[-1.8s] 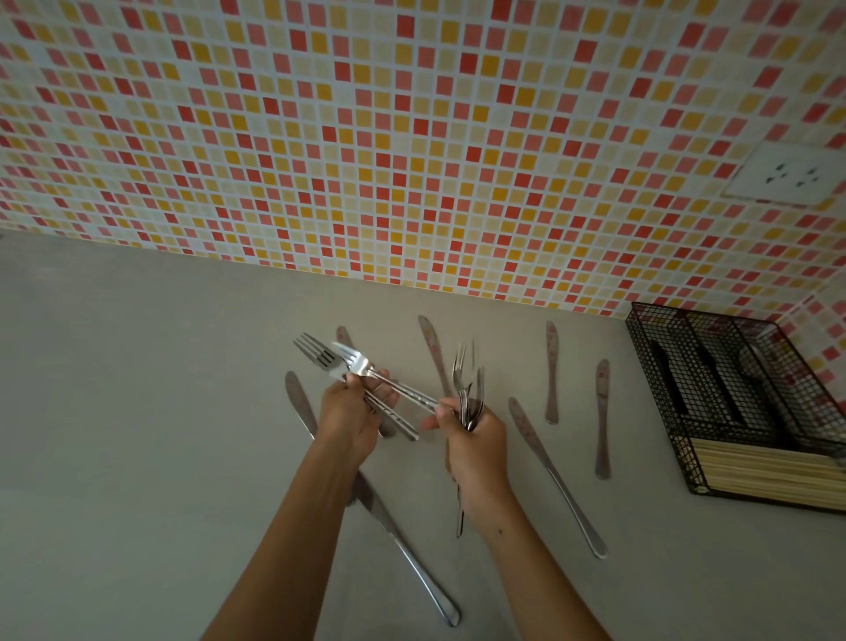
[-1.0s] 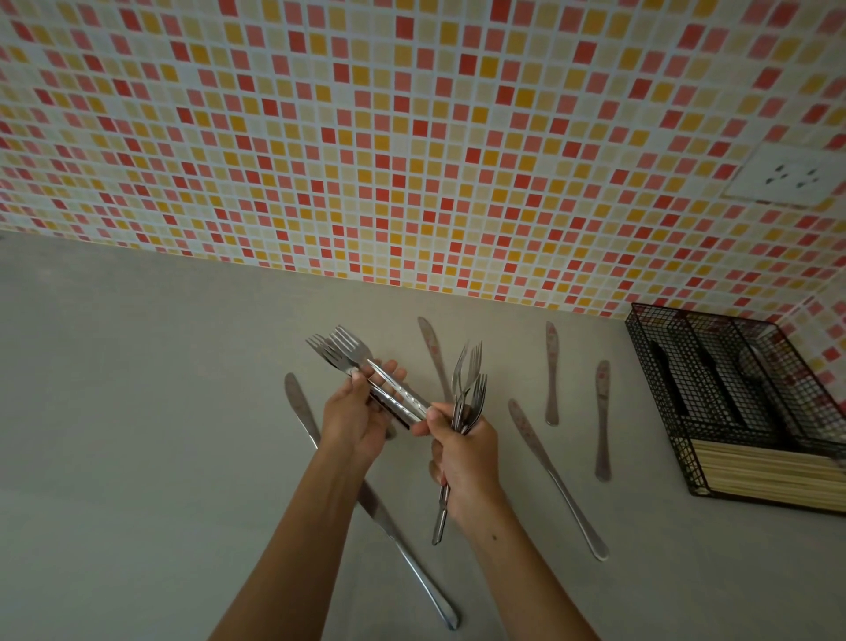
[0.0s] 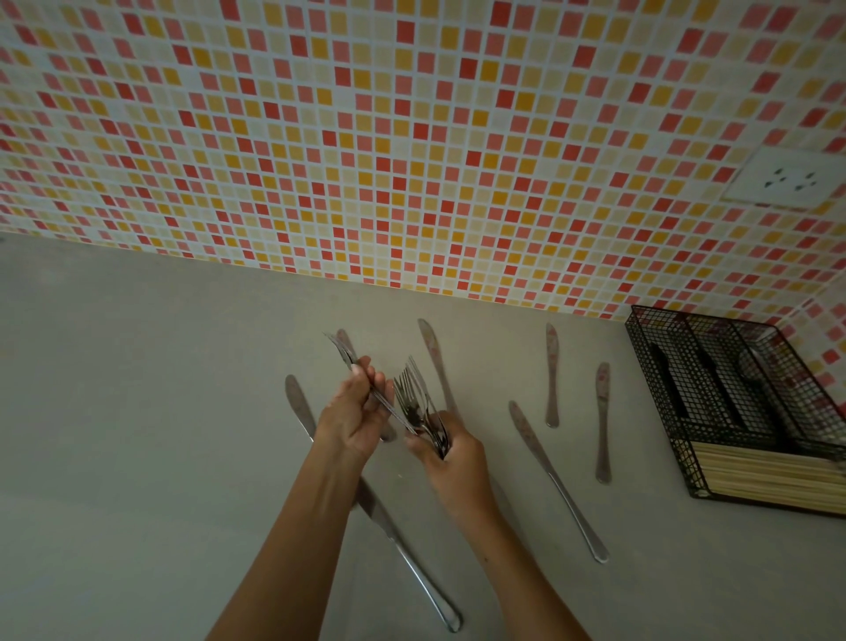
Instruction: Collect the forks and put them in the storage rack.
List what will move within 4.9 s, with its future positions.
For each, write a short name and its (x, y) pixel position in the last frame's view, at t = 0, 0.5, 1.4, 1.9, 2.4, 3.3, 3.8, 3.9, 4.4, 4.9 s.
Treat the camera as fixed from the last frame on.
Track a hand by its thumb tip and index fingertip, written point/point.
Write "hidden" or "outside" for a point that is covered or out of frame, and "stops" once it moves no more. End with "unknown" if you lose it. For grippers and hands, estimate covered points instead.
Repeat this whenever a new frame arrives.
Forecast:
bunch of steel forks: (370, 381) (371, 388) (368, 399) (367, 399) (407, 413) (398, 403) (394, 407) (390, 412) (383, 403) (381, 399)
bunch of steel forks: (430, 426) (447, 443) (451, 449) (468, 455) (467, 424) (464, 432) (474, 399) (472, 386) (447, 399) (434, 397)
left hand: (363, 365)/(372, 362) (342, 359)/(374, 363) (339, 368)/(358, 365) (347, 370)/(365, 369) (388, 362)/(422, 373) (401, 385)/(414, 375) (380, 391)/(387, 377) (375, 388)/(379, 376) (377, 380)/(385, 373) (375, 374)/(392, 374)
right hand: (405, 435)/(414, 433) (416, 432)/(404, 426) (422, 435)/(408, 429) (452, 441)/(445, 433) (443, 411)/(441, 416) (442, 416)/(431, 413) (469, 402)/(459, 404) (472, 391)/(463, 393) (457, 408)/(438, 395) (433, 412)/(437, 425)

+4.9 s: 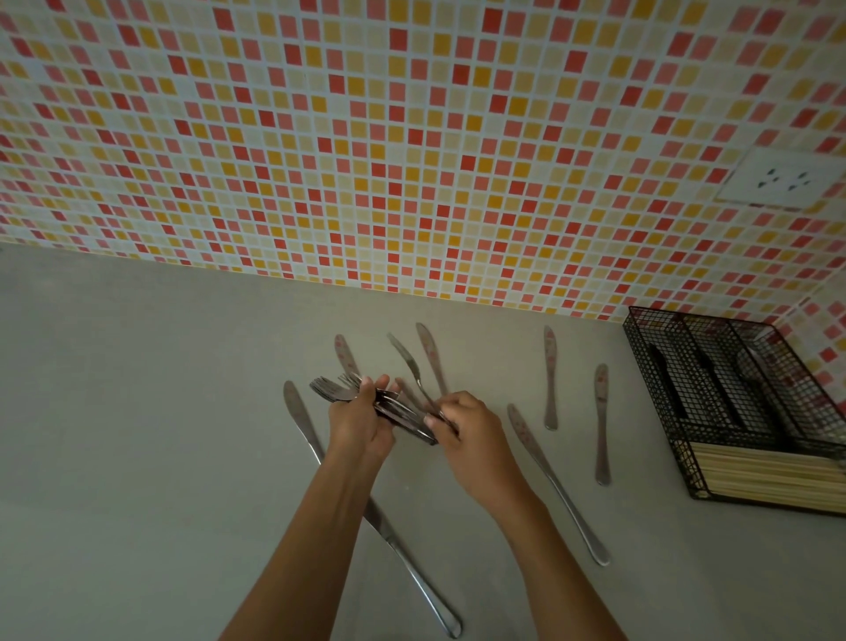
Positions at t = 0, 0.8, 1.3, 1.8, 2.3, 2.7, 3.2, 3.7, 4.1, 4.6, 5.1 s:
bunch of steel forks: (378, 404) (374, 398) (375, 398) (377, 402) (376, 403) (378, 402) (383, 402) (383, 396) (382, 404) (404, 408) (403, 405)
bunch of steel forks: (431, 402) (475, 430) (474, 422) (483, 419) (478, 423) (473, 423) (473, 420) (456, 430) (471, 422) (434, 387) (420, 376)
left hand: (372, 379)/(389, 379) (360, 369)/(380, 363) (359, 373)/(376, 364) (362, 371)/(376, 360) (359, 372)/(379, 366) (357, 370)/(393, 365) (357, 371)/(387, 365) (356, 369)/(379, 362) (351, 376)/(372, 374) (380, 376)/(406, 374) (381, 377)/(413, 375)
right hand: (430, 416)/(435, 429) (438, 418)/(442, 415) (452, 404)/(445, 418) (459, 414)/(453, 410) (457, 421)/(446, 411) (453, 427)/(440, 413) (450, 416)/(444, 415) (438, 429)/(426, 426) (463, 424)/(448, 429) (444, 386)/(435, 383) (437, 376)/(433, 375)

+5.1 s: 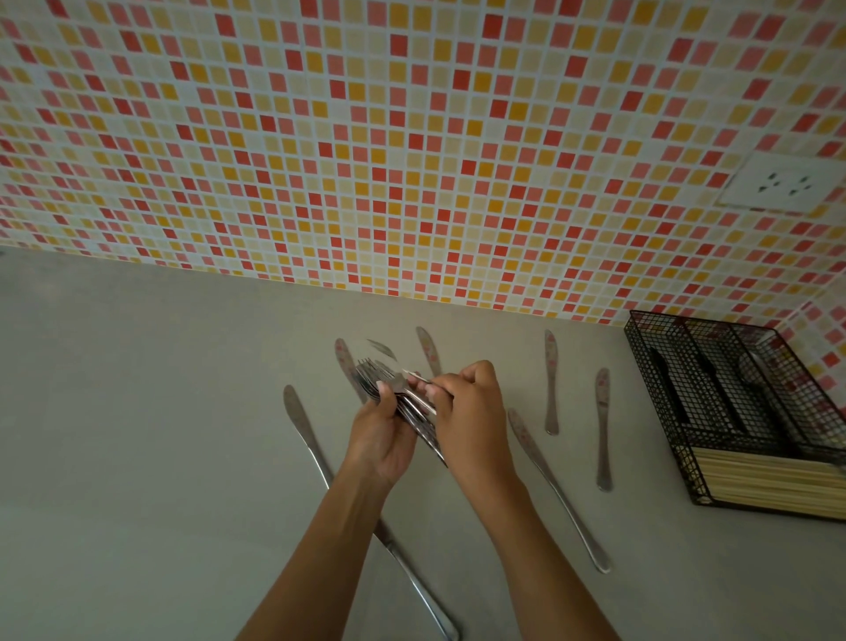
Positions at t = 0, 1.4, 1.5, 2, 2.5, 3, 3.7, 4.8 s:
bunch of steel forks: (403, 410) (400, 404) (398, 404) (399, 394) (447, 411) (722, 414) (722, 380) (717, 383)
left hand: (381, 381)/(413, 380) (387, 378)/(404, 374) (387, 377)/(403, 374) (390, 378)/(406, 369) (426, 373)/(445, 378) (681, 362)/(648, 345) (689, 366)/(654, 338) (682, 359)/(647, 332)
right hand: (437, 381)/(433, 380) (426, 421)/(427, 409) (428, 424)/(426, 418) (423, 430)/(426, 428) (489, 465)/(469, 440) (773, 460)/(751, 450) (743, 396)/(737, 397) (740, 390)/(739, 394)

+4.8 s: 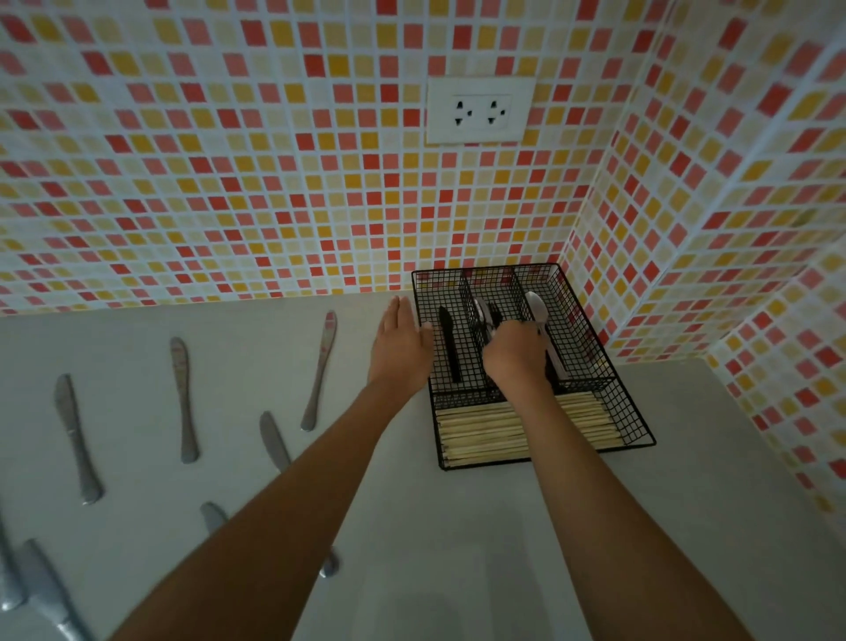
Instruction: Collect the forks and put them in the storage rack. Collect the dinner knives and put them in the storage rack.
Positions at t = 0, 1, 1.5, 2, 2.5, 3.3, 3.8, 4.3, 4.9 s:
large steel dinner knife: (287, 469) (302, 503) (354, 442) (372, 403) (383, 394) (179, 497) (118, 566) (137, 554) (170, 450)
large steel dinner knife: (215, 518) (243, 606) (231, 549) (306, 373) (309, 372) (3, 540) outside outside outside
large steel dinner knife: (59, 608) (59, 608) (59, 608) (59, 608) (59, 608) (59, 608) (54, 614) (108, 572) hidden
steel dinner knife: (4, 568) (4, 568) (4, 568) (4, 568) (4, 568) (4, 568) outside outside hidden
small patterned steel knife: (371, 404) (371, 404) (371, 404) (376, 395) (384, 387) hidden hidden hidden hidden
left hand: (422, 323)/(397, 298) (198, 640)/(213, 615) (210, 566)/(218, 556) (301, 401)/(292, 388) (306, 396)/(300, 390) outside/(6, 581) outside outside outside
right hand: (494, 340)/(499, 343) (313, 520)/(320, 496) (346, 471)/(354, 455) (362, 439)/(382, 423) (378, 429)/(392, 415) (173, 550)/(176, 534) (98, 624)/(124, 589) (133, 620)/(159, 585) (151, 491)/(174, 481)

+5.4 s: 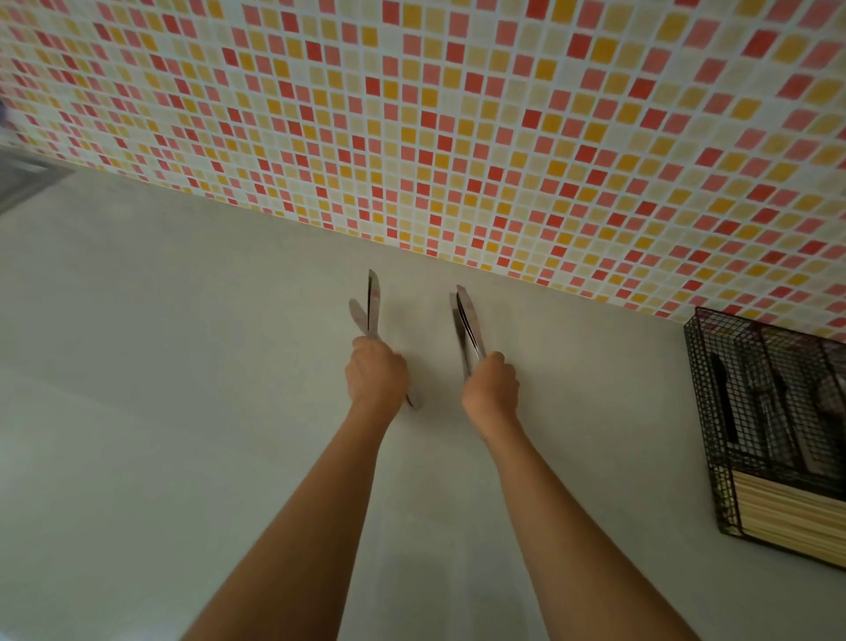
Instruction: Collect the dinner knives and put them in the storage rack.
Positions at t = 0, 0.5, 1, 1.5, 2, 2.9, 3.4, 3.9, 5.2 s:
large steel dinner knife: (476, 344) (479, 349) (523, 373) (555, 367) (583, 342) (579, 354) (592, 364) (664, 411) (721, 383)
large steel dinner knife: (373, 337) (395, 352) (429, 363) (464, 336) (496, 315) (513, 324) (510, 336) (565, 349) (671, 374)
small patterned steel knife: (383, 354) (408, 355) hidden hidden hidden hidden hidden hidden hidden
small patterned steel knife: (465, 346) (483, 340) hidden hidden hidden hidden hidden hidden hidden
left hand: (385, 357)/(372, 355) (387, 383)/(386, 378) (437, 379)/(443, 387) (470, 351)/(472, 372) (495, 331)/(504, 346) (511, 343)/(515, 355) (511, 356)/(511, 369) (557, 364)/(571, 389) (658, 392)/(685, 407)
right hand: (482, 373)/(492, 366) (495, 373)/(499, 372) (512, 394)/(504, 389) (534, 398)/(528, 400) (553, 375)/(547, 372) (553, 386)/(548, 380) (559, 390)/(553, 387) (642, 433)/(632, 430) (725, 410)/(708, 401)

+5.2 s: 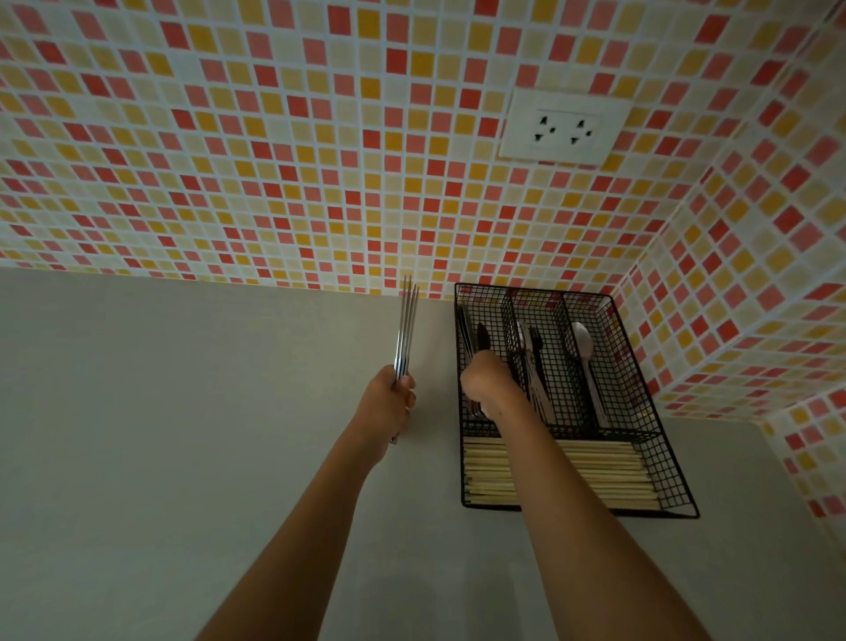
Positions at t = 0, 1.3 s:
large steel dinner knife: (402, 359) (495, 362)
left hand: (399, 379)/(412, 390) (504, 374)/(512, 377)
right hand: (474, 380)/(469, 374) (581, 378)/(573, 340)

